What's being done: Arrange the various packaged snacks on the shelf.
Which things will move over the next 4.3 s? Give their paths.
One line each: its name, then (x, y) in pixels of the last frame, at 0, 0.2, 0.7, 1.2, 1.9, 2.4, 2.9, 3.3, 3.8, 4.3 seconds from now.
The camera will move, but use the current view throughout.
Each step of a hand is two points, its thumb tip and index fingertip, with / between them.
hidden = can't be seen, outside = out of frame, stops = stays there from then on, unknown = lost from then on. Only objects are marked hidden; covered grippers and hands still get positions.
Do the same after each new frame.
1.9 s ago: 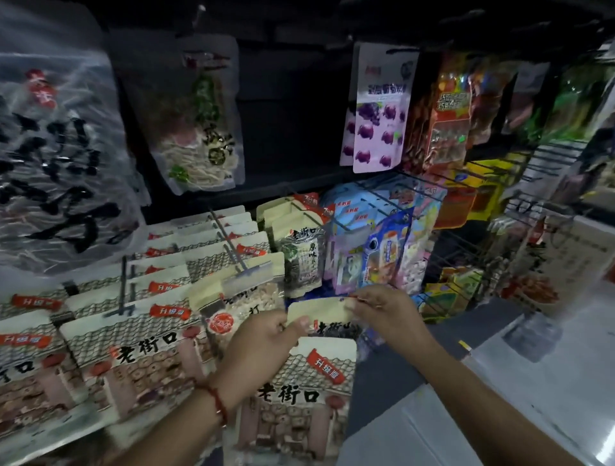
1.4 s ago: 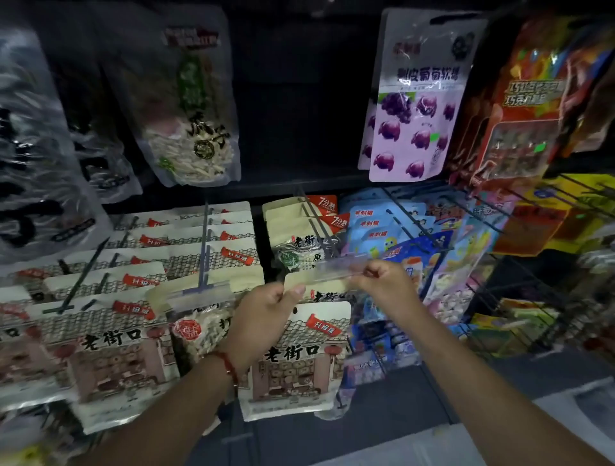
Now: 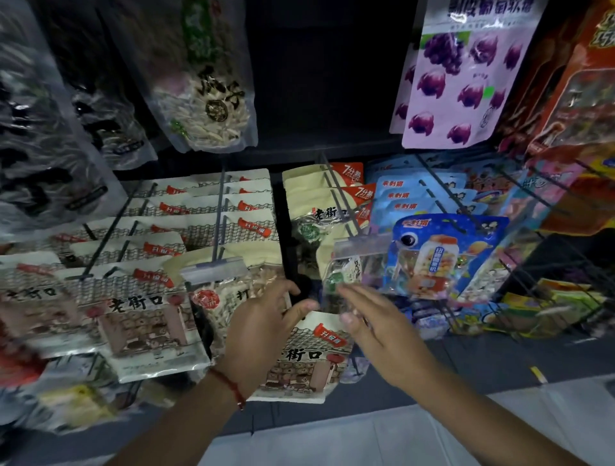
white seed bag with shopfront drawing: (303, 357) (277, 379) (149, 411) outside outside outside (31, 359) (35, 338) (52, 329) (58, 331)
white seed bag with shopfront drawing: (38, 306) (38, 306) (38, 306) (38, 306) outside outside outside outside outside outside
left hand: (315, 300)/(297, 285) (287, 321)/(275, 326) (51, 397)/(60, 400) outside outside outside outside outside outside outside
right hand: (341, 313)/(333, 283) (283, 344)/(298, 342) (69, 389)/(90, 387) (29, 282)/(7, 231) outside outside outside outside outside outside

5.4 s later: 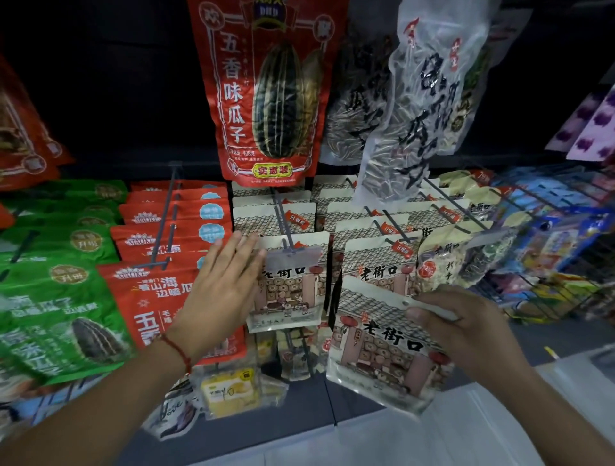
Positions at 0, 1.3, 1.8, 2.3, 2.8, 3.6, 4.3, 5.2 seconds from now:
white seed bag with shopfront drawing: (389, 346) (402, 360) (399, 411) (403, 405) (409, 410) (419, 316) (400, 289) (398, 274)
white seed bag with shopfront drawing: (381, 272) (381, 272) (381, 272) (384, 291) (420, 330) (542, 345) (539, 338) (502, 351)
left hand: (255, 284)/(257, 249) (398, 319)/(382, 332) (383, 367)/(379, 365) (376, 368)/(358, 381) (385, 373)/(359, 377) (405, 273)/(400, 282) (387, 239)/(388, 246) (411, 325)/(412, 291)
right hand: (409, 313)/(409, 313) (410, 307)/(403, 302) (426, 271)/(421, 238) (394, 243)/(397, 241) (444, 289)/(447, 297) (579, 307)/(579, 298) (566, 299)/(572, 302) (541, 323)/(532, 316)

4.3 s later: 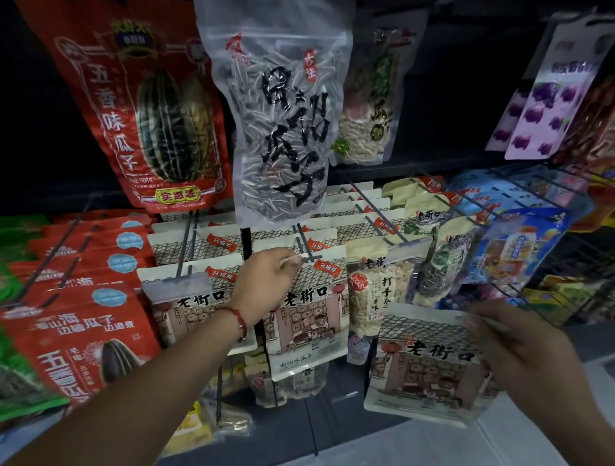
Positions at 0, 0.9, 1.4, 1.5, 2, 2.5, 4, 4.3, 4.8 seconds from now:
white seed bag with shopfront drawing: (307, 312) (298, 297) (324, 291) stops
white seed bag with shopfront drawing: (434, 365) (417, 378) (476, 352) (488, 347) (490, 334) (491, 338) (455, 321) (458, 317) (456, 296)
cream bag of pale sunflower seeds: (382, 286) (382, 286) (382, 286) (382, 286) (390, 288) (421, 317) (332, 361) (333, 351) (353, 342)
left hand: (299, 258)/(302, 265) (320, 352)/(326, 313) (388, 280)/(376, 239) (387, 265)/(367, 225) (372, 266)/(375, 264) (426, 307)/(419, 310) (378, 284)/(370, 266) (392, 284)/(388, 243) (404, 262)/(416, 235)
right hand: (461, 319)/(459, 323) (452, 345)/(443, 337) (495, 319)/(488, 314) (505, 313)/(494, 310) (508, 294)/(498, 302) (507, 301)/(503, 301) (471, 270)/(469, 272) (470, 267)/(469, 269) (465, 246)/(464, 248)

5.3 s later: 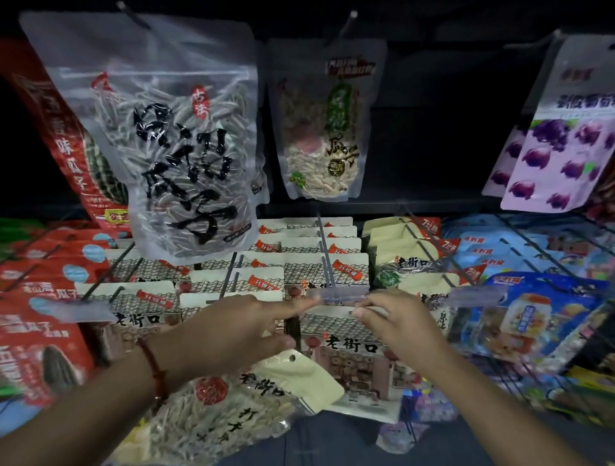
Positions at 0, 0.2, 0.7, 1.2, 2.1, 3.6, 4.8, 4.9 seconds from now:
white seed bag with shopfront drawing: (353, 360) (331, 347) (332, 339) (335, 331) stops
cream bag of pale sunflower seeds: (235, 413) (243, 412) (250, 404) (260, 392) outside outside hidden hidden
left hand: (302, 339)/(328, 292) (308, 337)/(332, 290) (301, 334)/(325, 293) (291, 334)/(307, 292) (338, 444)/(334, 437) (261, 461)/(260, 459) unknown
right hand: (353, 310)/(353, 313) (340, 301)/(330, 299) (344, 297)/(332, 290) (356, 323)/(359, 296) (378, 444)/(380, 445) (281, 442)/(278, 412) unknown

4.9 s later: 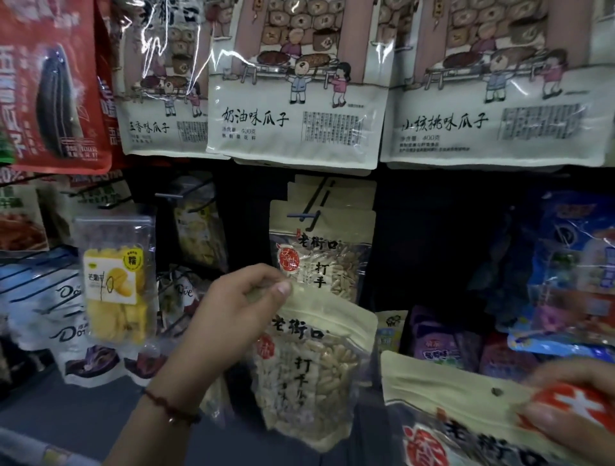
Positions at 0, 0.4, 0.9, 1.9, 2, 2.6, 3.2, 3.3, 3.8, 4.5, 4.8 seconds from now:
cream bag of dark seeds with red badge: hidden hidden hidden (418, 442) (393, 455) outside (256, 399) (259, 396) (264, 375) (273, 391) (273, 391)

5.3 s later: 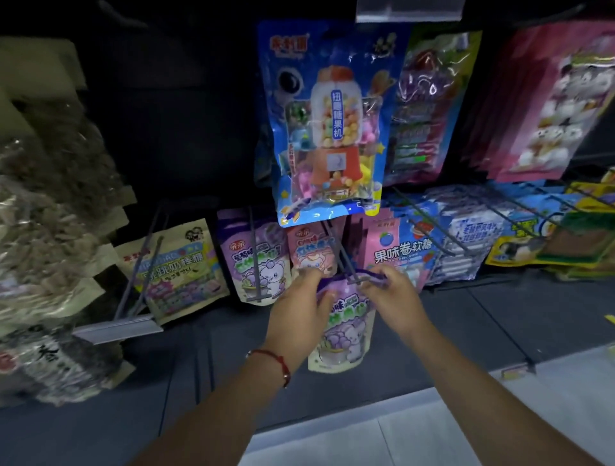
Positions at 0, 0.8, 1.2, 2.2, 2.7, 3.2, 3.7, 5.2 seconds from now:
purple candy pouch: (342, 322) (271, 349) (265, 339) (264, 339) (259, 331) (258, 314) (247, 298) hidden
left hand: (333, 286)/(323, 278) (250, 312)/(255, 317) (251, 297)/(258, 300) (251, 299)/(257, 302) (243, 291)/(249, 290) (244, 282)/(243, 266) (252, 387)/(242, 306) unknown
right hand: (360, 284)/(360, 285) (270, 309)/(279, 307) (274, 300)/(274, 293) (275, 299)/(274, 289) (267, 292)/(273, 286) (262, 274)/(273, 280) (275, 338)/(298, 282) unknown

